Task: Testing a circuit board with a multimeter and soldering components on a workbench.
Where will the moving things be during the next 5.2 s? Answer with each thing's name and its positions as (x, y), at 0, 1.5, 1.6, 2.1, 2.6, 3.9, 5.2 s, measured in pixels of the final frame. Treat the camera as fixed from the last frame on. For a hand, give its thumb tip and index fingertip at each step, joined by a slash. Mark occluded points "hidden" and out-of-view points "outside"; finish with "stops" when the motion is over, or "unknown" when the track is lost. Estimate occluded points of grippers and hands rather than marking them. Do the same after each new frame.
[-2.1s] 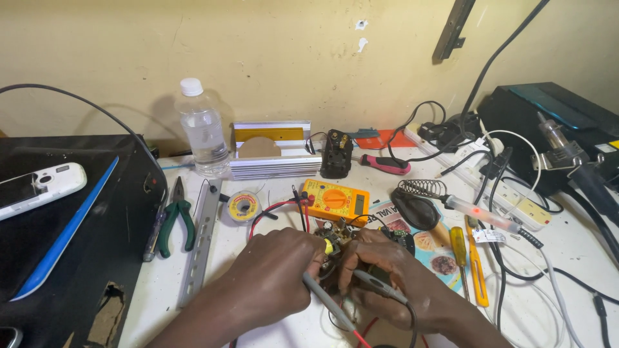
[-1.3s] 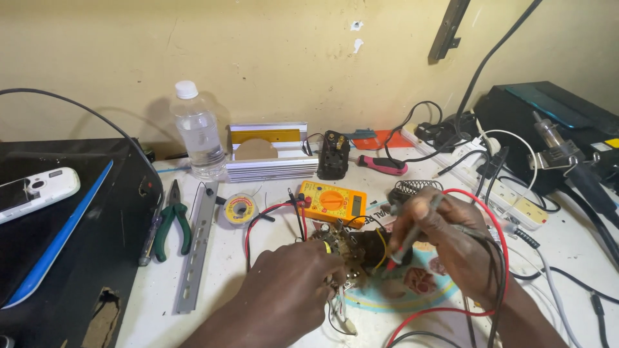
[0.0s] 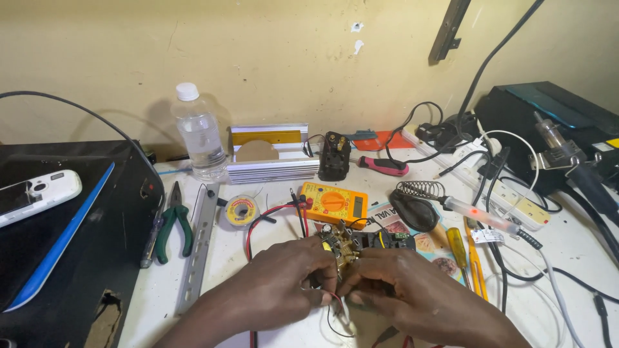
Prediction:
soldering iron with clear handle: (473, 212) (483, 213) (481, 217) (542, 209) (445, 237) (436, 238) (434, 237)
left hand: (325, 301)/(326, 297) (346, 259)/(347, 256) (343, 257)/(344, 256) (347, 258)/(343, 261) (344, 259)/(346, 259) (347, 259)/(348, 261) (343, 260)/(339, 264)
right hand: (349, 294)/(337, 299) (458, 197)/(447, 216) (475, 195)/(454, 206) (520, 199)/(519, 190) (434, 222)/(449, 231) (424, 216)/(439, 227) (420, 219)/(438, 227)

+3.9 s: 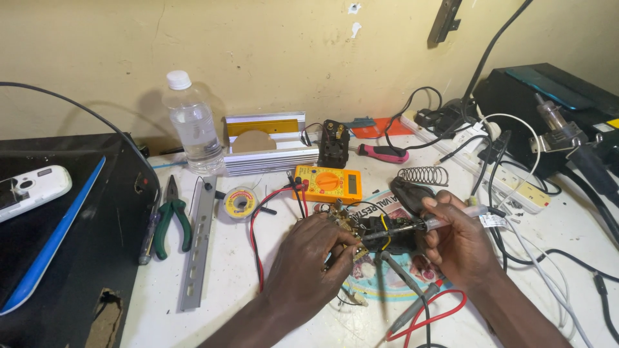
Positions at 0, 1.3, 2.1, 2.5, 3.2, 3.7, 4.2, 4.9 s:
soldering iron with clear handle: (445, 220) (441, 221) (441, 222) (442, 222) (448, 221) (445, 223) (446, 223) (416, 235)
right hand: (427, 201)/(442, 212) (423, 204)/(440, 211) (420, 205)/(439, 210) (421, 206)/(437, 210) (427, 214)/(440, 219) (426, 214)/(440, 214) (433, 213)/(448, 219) (376, 250)/(374, 218)

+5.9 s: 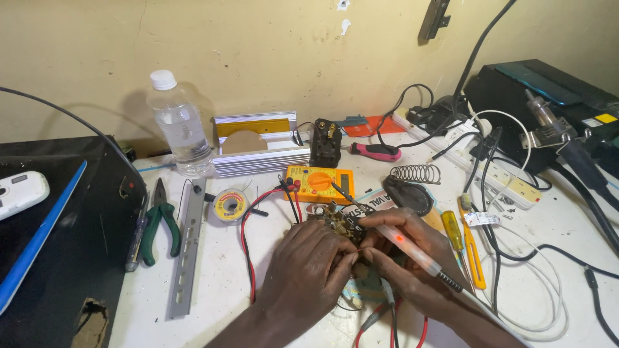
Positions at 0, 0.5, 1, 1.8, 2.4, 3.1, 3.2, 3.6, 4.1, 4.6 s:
brown circuit board with yellow transformer: (339, 225) (339, 225) (333, 241) (333, 241) (333, 241) (332, 231) stops
soldering iron with clear handle: (400, 240) (397, 241) (482, 198) (467, 206) (422, 227) (401, 240) (402, 239) (402, 232) (405, 232) (454, 195)
solder spool with yellow label: (230, 205) (230, 205) (230, 195) (230, 178) (322, 296) (315, 272) (316, 272) (320, 276) (318, 292) (316, 291)
left hand: (354, 251)/(349, 253) (355, 252)/(350, 253) (263, 224)/(276, 182) (251, 159)/(232, 141) (351, 326)/(352, 295) (352, 268)/(353, 266) (351, 266)/(352, 265) (350, 264)/(344, 265) (354, 282)/(358, 284) (351, 282)/(350, 290)
right hand: (366, 250)/(362, 223) (368, 248)/(362, 226) (463, 190)/(459, 173) (441, 192)/(424, 184) (384, 246)/(381, 210) (361, 260)/(357, 228) (361, 260)/(358, 226) (364, 251)/(362, 216) (363, 253)/(364, 217) (455, 183)/(433, 199)

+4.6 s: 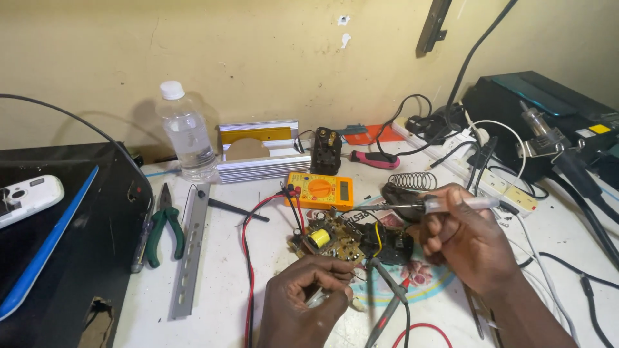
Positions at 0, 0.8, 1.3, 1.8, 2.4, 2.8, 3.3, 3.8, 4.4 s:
grey and red multimeter probe: (387, 313) (387, 313) (387, 313) (389, 320) (402, 321) stops
soldering iron with clear handle: (449, 204) (443, 216) (459, 218) (490, 235) (441, 230) (436, 234) (435, 235) (435, 235) (465, 231)
right hand: (450, 192)/(429, 207) (440, 206)/(422, 206) (426, 257)/(416, 213) (501, 272)/(455, 238) (420, 222)/(422, 228) (418, 219)/(423, 229) (417, 221)/(421, 223) (416, 221)/(421, 225) (443, 219)/(455, 236)

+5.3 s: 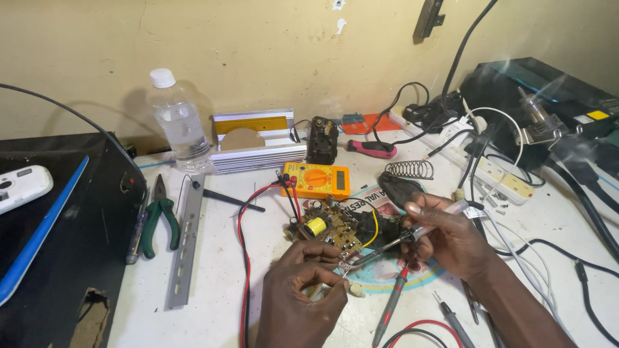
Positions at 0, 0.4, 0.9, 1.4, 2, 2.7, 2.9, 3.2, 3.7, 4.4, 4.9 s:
brown circuit board with yellow transformer: (327, 230) (327, 230) (327, 230) (327, 230) (327, 230) (328, 228) (328, 229) (330, 227) (331, 230) (339, 238) (338, 240)
soldering iron with clear handle: (432, 223) (433, 223) (432, 223) (460, 217) (476, 202) (394, 242) (394, 243) (393, 240) (391, 241) (416, 228) (408, 228)
solder spool with yellow label: (315, 290) (315, 290) (314, 289) (312, 290) (310, 279) (308, 265) (311, 266) (312, 264) (314, 264) (307, 256) hidden
left hand: (343, 281)/(348, 289) (342, 282)/(346, 290) (341, 283)/(344, 293) (339, 280)/(340, 290) (347, 263)/(343, 264) (330, 258)/(333, 258) (328, 260)/(333, 258) (334, 255)/(330, 253) (343, 250)/(340, 258) (339, 242)/(322, 250) (287, 198)/(295, 190)
right hand: (409, 209)/(419, 213) (409, 209)/(420, 215) (409, 209)/(418, 216) (437, 203)/(451, 210) (467, 174)/(444, 192) (351, 252)/(351, 232) (351, 252)/(351, 232) (349, 248)/(351, 232) (348, 245)/(349, 226) (370, 236)/(374, 213) (372, 233)/(369, 213)

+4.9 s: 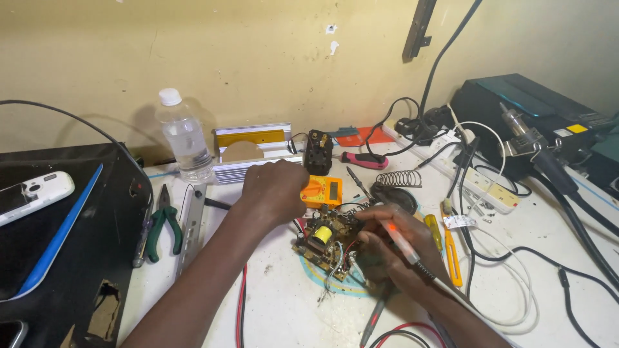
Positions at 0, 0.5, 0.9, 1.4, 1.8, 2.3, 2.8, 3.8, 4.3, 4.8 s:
brown circuit board with yellow transformer: (329, 242) (310, 256) (315, 241) (315, 218) (317, 215) (314, 209) stops
soldering iron with clear handle: (393, 230) (368, 251) (363, 255) (361, 235) (370, 235) (364, 223) (367, 225) (415, 216) stops
yellow multimeter: (317, 190) (275, 209) (268, 218) (267, 194) (248, 201) stops
grey slotted metal bar: (190, 237) (155, 285) (164, 277) (172, 268) (178, 262) stops
black tweezers: (221, 205) (237, 267) (223, 264) (225, 250) (225, 241) stops
left hand: (283, 203)/(290, 196) (266, 204)/(247, 217) (257, 217)/(240, 229) (267, 191)/(271, 206) (302, 224)/(310, 236) (323, 223)/(320, 235) (323, 233)/(321, 238) (319, 236)/(317, 240) stops
right hand: (360, 235)/(357, 217) (339, 262)/(328, 238) (334, 263)/(329, 240) (338, 237)/(333, 216) (340, 247)/(336, 219) (334, 226)/(327, 209) (335, 231)/(332, 214) (404, 211)/(402, 213) (402, 212)/(392, 215) (403, 210)/(391, 216)

